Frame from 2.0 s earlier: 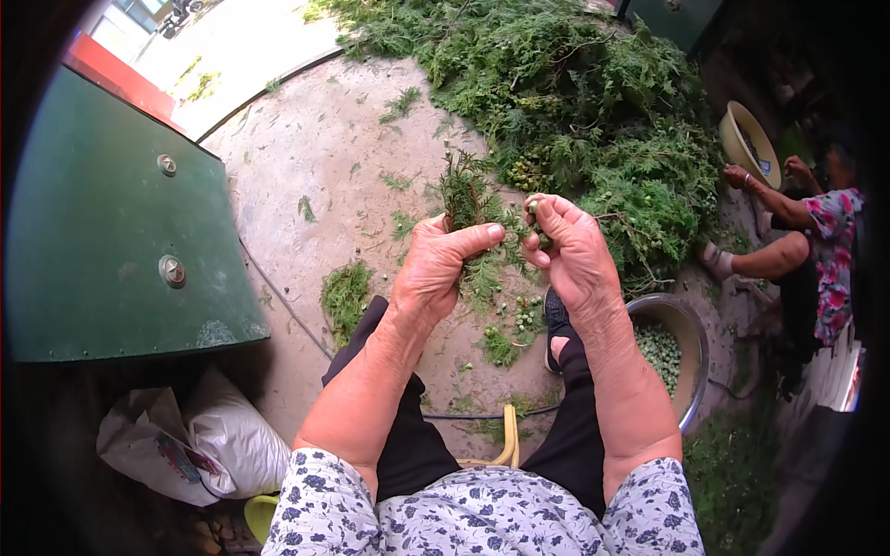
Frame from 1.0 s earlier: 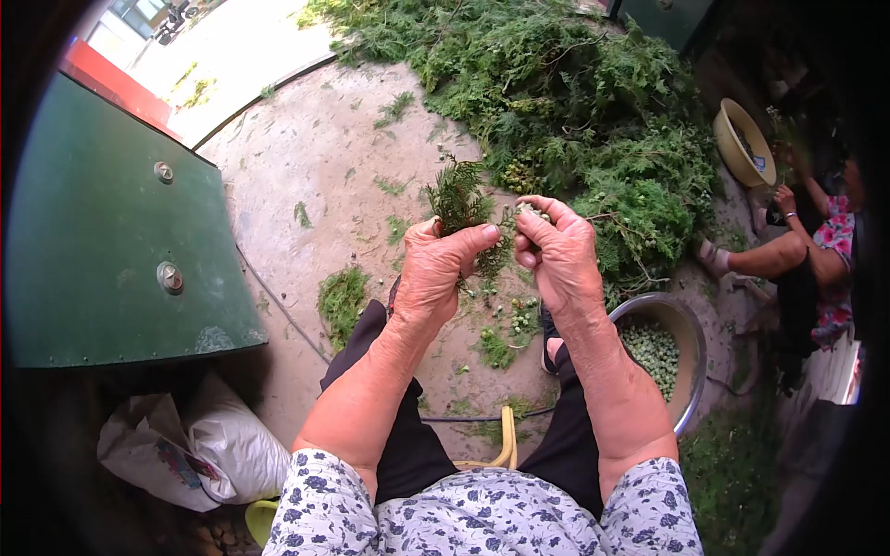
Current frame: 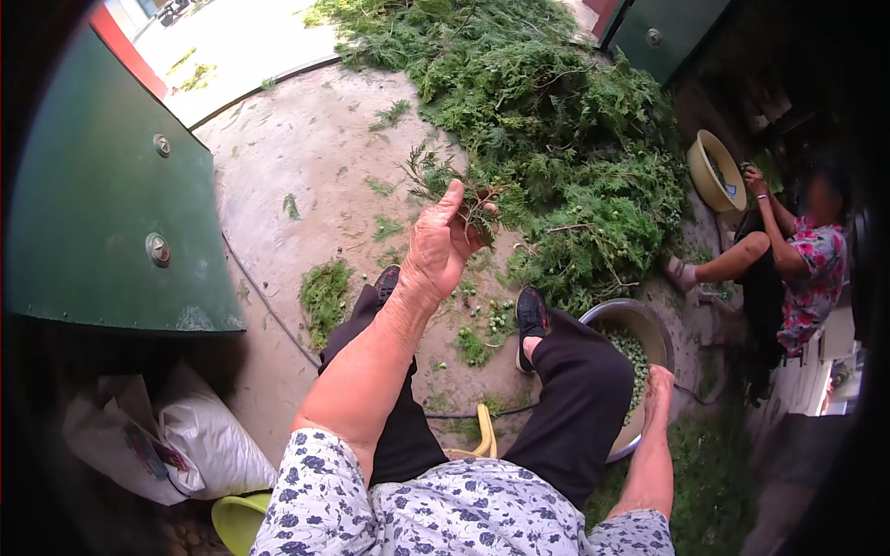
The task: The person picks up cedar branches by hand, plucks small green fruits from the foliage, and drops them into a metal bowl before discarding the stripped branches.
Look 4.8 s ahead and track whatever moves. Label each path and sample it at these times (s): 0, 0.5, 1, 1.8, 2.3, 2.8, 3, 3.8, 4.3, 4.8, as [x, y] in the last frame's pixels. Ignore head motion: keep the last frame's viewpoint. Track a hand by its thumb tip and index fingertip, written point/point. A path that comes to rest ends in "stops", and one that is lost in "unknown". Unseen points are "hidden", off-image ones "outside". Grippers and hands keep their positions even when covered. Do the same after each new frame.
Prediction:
leafy cedar sprig: [466, 195] [454, 193] [490, 238] hidden hidden hidden hidden hidden hidden hidden
cedar sprig with green fruit clusters: [499, 320] [499, 320] [499, 320] [499, 320] [499, 320] [499, 320] [499, 320] [499, 320] [482, 278] [462, 175]
left hand: [454, 183]/[474, 186] [454, 186]/[482, 186] [479, 211]/[493, 222] [377, 185]/[381, 182] [380, 189]/[388, 187] [416, 198]/[430, 188] [419, 198]/[433, 193] [419, 197]/[430, 195] [418, 191]/[426, 189] [472, 202]/[459, 189]
right hand: [651, 369]/[651, 367] [663, 318]/[666, 311] [491, 217]/[490, 219] [435, 109]/[435, 92] [505, 336]/[505, 332] [495, 343]/[496, 347] [476, 349]/[484, 333] [490, 327]/[494, 329] [486, 287]/[499, 284] [475, 195]/[483, 179]

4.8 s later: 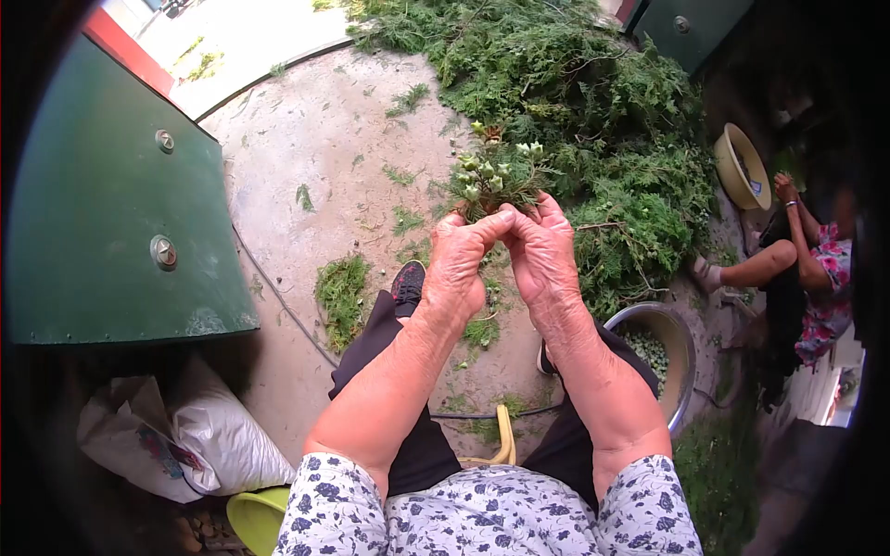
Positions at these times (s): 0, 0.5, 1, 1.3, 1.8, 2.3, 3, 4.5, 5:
cedar sprig with green fruit clusters: [495, 181] [486, 190] [523, 204] [531, 204] [541, 210] [541, 209] [547, 215] [545, 225] [541, 231]
handful of small green fruits: hidden hidden hidden hidden [607, 218] [607, 222] [608, 227] [591, 249] [596, 247]
left hand: [507, 213]/[491, 195] [512, 209]/[505, 197] [551, 229]/[548, 214] [565, 228]/[560, 213] [566, 238]/[559, 220] [557, 248]/[557, 233] [546, 222]/[543, 213] [553, 226]/[555, 219] [542, 231]/[536, 231]
right hand: [509, 205]/[519, 184] [556, 208]/[548, 200] [564, 198]/[568, 196] [583, 192]/[578, 193] [619, 179]/[609, 183] [564, 228]/[563, 205] [612, 185]/[603, 180] [586, 201]/[570, 210] [548, 222]/[551, 217]

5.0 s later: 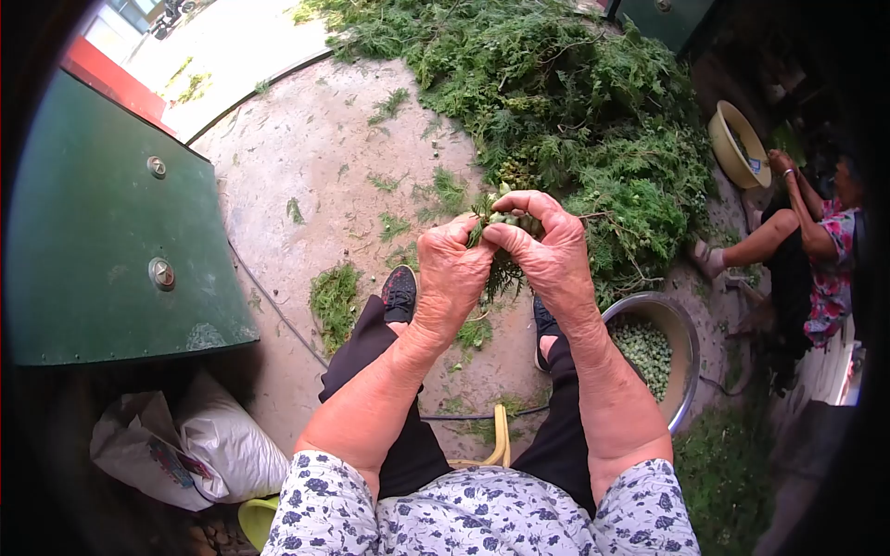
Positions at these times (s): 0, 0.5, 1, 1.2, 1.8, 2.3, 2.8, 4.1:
cedar sprig with green fruit clusters: [498, 231] [500, 233] [498, 240] [496, 242] [499, 239] [499, 239] [491, 250] [490, 300]
handful of small green fruits: [553, 244] [557, 242] [550, 250] [547, 253] [552, 249] [554, 243] [556, 238] [651, 300]
left hand: [497, 231]/[492, 231] [499, 226]/[503, 219] [505, 234]/[501, 238] [503, 231]/[504, 227] [508, 234]/[503, 227] [508, 241]/[498, 237] [502, 233]/[501, 226] [475, 269]/[468, 254]
right hand: [498, 221]/[503, 216] [553, 189]/[543, 186] [509, 228]/[507, 204] [528, 207]/[520, 204] [530, 205]/[525, 203] [508, 219]/[511, 221] [549, 194]/[540, 202] [630, 286]/[627, 272]

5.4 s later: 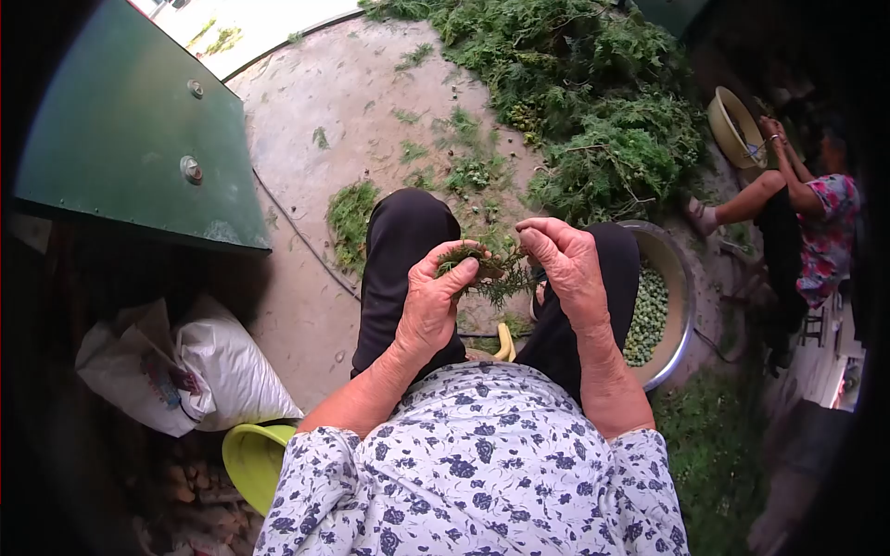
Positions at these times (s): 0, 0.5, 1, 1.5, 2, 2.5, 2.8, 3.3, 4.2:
cedar sprig with green fruit clusters: [489, 271] [508, 294] [506, 293] [493, 294] [492, 299] [491, 298] [488, 297] [481, 291] [449, 213]
left hand: [473, 261]/[476, 245] [518, 283]/[521, 277] [505, 267]/[505, 271] [493, 266]/[491, 267] [498, 273]/[497, 272] [499, 271]/[499, 269] [496, 266]/[494, 265] [490, 259]/[487, 259] [423, 199]/[422, 187]
right hand: [528, 232]/[523, 230] [522, 255]/[518, 246] [518, 248]/[514, 247] [517, 246]/[507, 246] [525, 244]/[515, 249] [503, 259]/[502, 255] [522, 246]/[507, 249] [516, 246]/[503, 244] [653, 228]/[651, 214]

